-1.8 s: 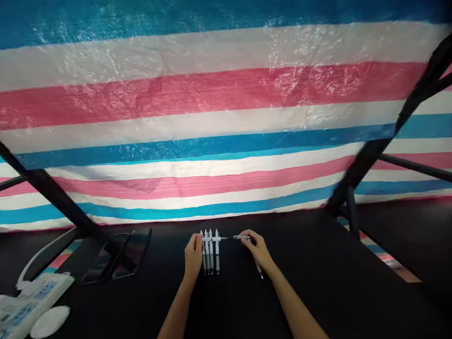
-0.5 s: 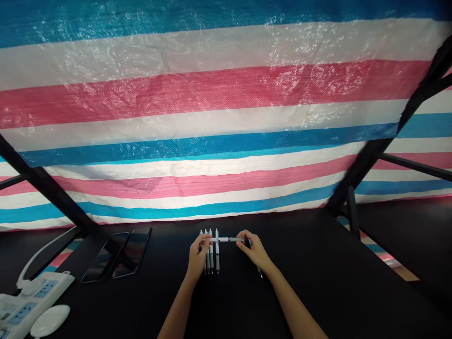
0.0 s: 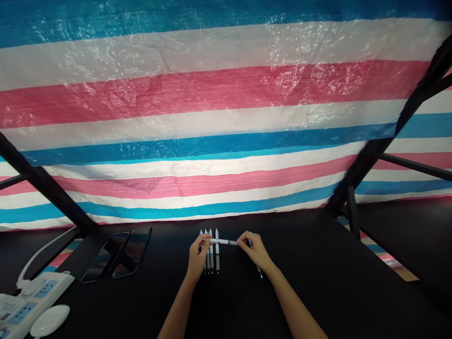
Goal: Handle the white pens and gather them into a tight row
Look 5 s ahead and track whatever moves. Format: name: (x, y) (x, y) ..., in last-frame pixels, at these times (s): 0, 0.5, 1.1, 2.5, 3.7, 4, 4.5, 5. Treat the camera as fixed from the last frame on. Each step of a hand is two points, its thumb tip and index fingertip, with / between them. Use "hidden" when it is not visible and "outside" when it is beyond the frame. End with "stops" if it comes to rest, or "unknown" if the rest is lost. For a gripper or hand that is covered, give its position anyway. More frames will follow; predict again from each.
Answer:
white pen with grey grip: (223, 241) (223, 241) (223, 240) (222, 240) (216, 242) (214, 241) (212, 248) (213, 250)
left hand: (210, 237)/(213, 238) (210, 237)/(213, 238) (209, 237)/(211, 238) (209, 237)/(212, 238) (206, 235)/(203, 228) (207, 234)/(194, 223) (205, 235)/(199, 221) (206, 235)/(200, 222)
right hand: (237, 238)/(239, 245) (238, 236)/(239, 247) (235, 241)/(237, 243) (236, 240)/(236, 244) (229, 246)/(235, 257) (230, 245)/(233, 256) (237, 236)/(238, 250) (238, 234)/(238, 249)

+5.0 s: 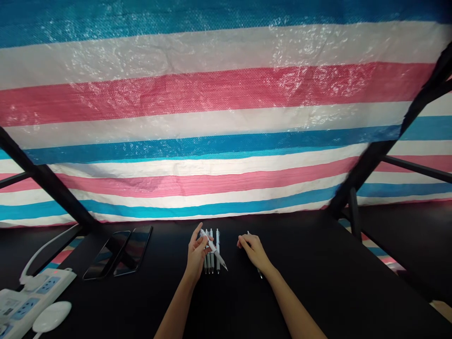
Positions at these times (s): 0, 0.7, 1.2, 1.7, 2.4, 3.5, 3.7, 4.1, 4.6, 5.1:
white pen with grey grip: (214, 250) (212, 251) (200, 251) (199, 252) (199, 255) (200, 250) stops
white pen with grey grip: (256, 258) (256, 258) (256, 258) (256, 258) (254, 257) (224, 247) (224, 246) (223, 246) (226, 245) (227, 247)
left hand: (207, 235)/(201, 222) (205, 235)/(203, 223) (198, 232)/(190, 222) (199, 233)/(196, 227) (201, 239)/(199, 231) (223, 247)/(227, 237) (223, 247)/(226, 240) (222, 246)/(224, 242) (222, 246)/(225, 241) (221, 244)/(225, 245)
right hand: (239, 235)/(239, 249) (238, 235)/(238, 250) (238, 236)/(238, 250) (238, 236)/(238, 250) (249, 247)/(245, 239) (232, 246)/(223, 240) (232, 245)/(225, 240) (235, 240)/(232, 242) (241, 236)/(240, 230) (244, 237)/(242, 238)

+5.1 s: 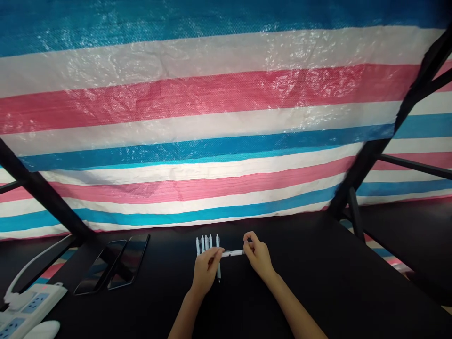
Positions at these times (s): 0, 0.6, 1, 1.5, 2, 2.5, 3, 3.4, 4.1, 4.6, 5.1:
white pen with grey grip: (227, 253) (223, 250) (223, 249) (223, 250) (222, 250) (223, 248) (213, 244) (213, 243) (219, 246) (224, 248) (225, 247)
left hand: (220, 251)/(225, 252) (211, 242)/(214, 244) (210, 243)/(213, 244) (210, 243)/(213, 245) (211, 243)/(213, 245) (210, 243)/(212, 246) (200, 239)/(204, 243) (200, 239)/(203, 243) (204, 240)/(207, 246) (213, 245)/(214, 245) (214, 245)/(217, 243)
right hand: (245, 242)/(243, 243) (233, 248)/(238, 262) (234, 248)/(232, 255) (233, 250)/(230, 256) (232, 250)/(228, 254) (235, 249)/(235, 250) (240, 243)/(239, 242) (240, 244)/(238, 243) (238, 246)/(236, 245) (234, 250)/(231, 249) (235, 246)/(232, 245)

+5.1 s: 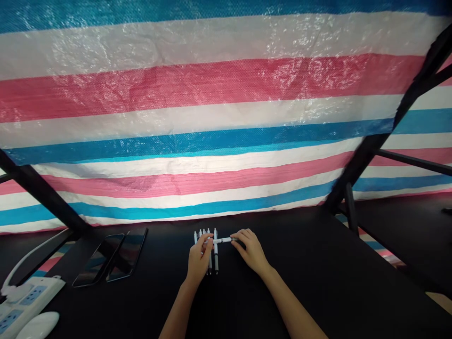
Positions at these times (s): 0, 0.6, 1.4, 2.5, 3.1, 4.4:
white pen with grey grip: (222, 240) (225, 238) (224, 240) (224, 238) (224, 238) (213, 248)
left hand: (212, 239)/(215, 236) (213, 241)/(216, 237) (211, 241)/(214, 239) (211, 240)/(213, 238) (211, 240)/(213, 237) (207, 235)/(200, 224)
right hand: (233, 240)/(229, 238) (235, 237)/(233, 242) (233, 242)/(232, 237) (235, 241)/(234, 238) (235, 239)/(234, 238) (222, 257)/(225, 259)

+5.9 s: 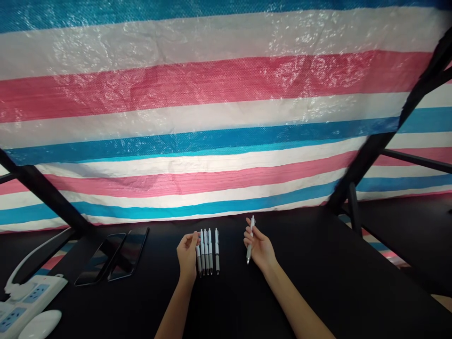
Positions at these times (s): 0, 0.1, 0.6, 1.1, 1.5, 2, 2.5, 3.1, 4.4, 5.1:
white pen with grey grip: (198, 254) (198, 254) (198, 254) (198, 254) (198, 254) (198, 254) (198, 254) (201, 254) (211, 252) (214, 251)
white pen with grey grip: (251, 240) (255, 240) (259, 244) (259, 244) (258, 244) (243, 242) (227, 244) (227, 244) (229, 249) (234, 248)
white pen with grey grip: (203, 252) (203, 252) (203, 252) (203, 252) (203, 252) (203, 252) (203, 252) (203, 252) (215, 251) (218, 251)
white pen with grey grip: (206, 252) (206, 252) (206, 252) (206, 252) (206, 252) (206, 252) (206, 252) (206, 252) (218, 251) (221, 251)
white pen with grey grip: (210, 251) (210, 251) (210, 251) (210, 251) (210, 251) (210, 251) (210, 251) (210, 251) (221, 250) (225, 250)
white pen with grey grip: (217, 251) (217, 251) (217, 251) (217, 251) (217, 251) (217, 251) (217, 251) (217, 251) (225, 251) (229, 251)
left hand: (198, 232)/(199, 237) (199, 233)/(198, 241) (185, 230)/(190, 230) (175, 235)/(185, 225) (179, 234)/(186, 226) (185, 235)/(186, 230) (187, 234)/(186, 234) (204, 238)/(202, 235) (217, 245)/(216, 241) (209, 241)/(209, 239)
right hand: (253, 224)/(252, 226) (262, 221)/(259, 232) (272, 221)/(270, 240) (270, 222)/(270, 240) (267, 223)/(265, 232) (253, 223)/(245, 220) (245, 226)/(238, 220) (225, 252)/(220, 244) (231, 244)/(224, 242) (237, 244)/(232, 232)

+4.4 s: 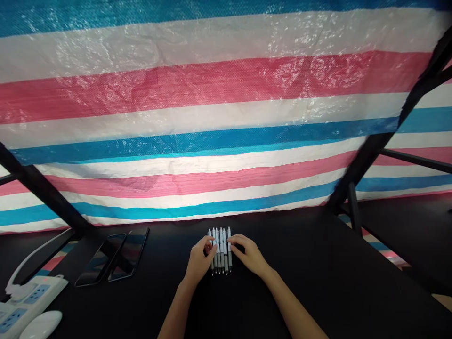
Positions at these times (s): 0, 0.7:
left hand: (218, 246)/(217, 242) (209, 241)/(209, 239)
right hand: (231, 245)/(224, 242) (237, 245)/(232, 232)

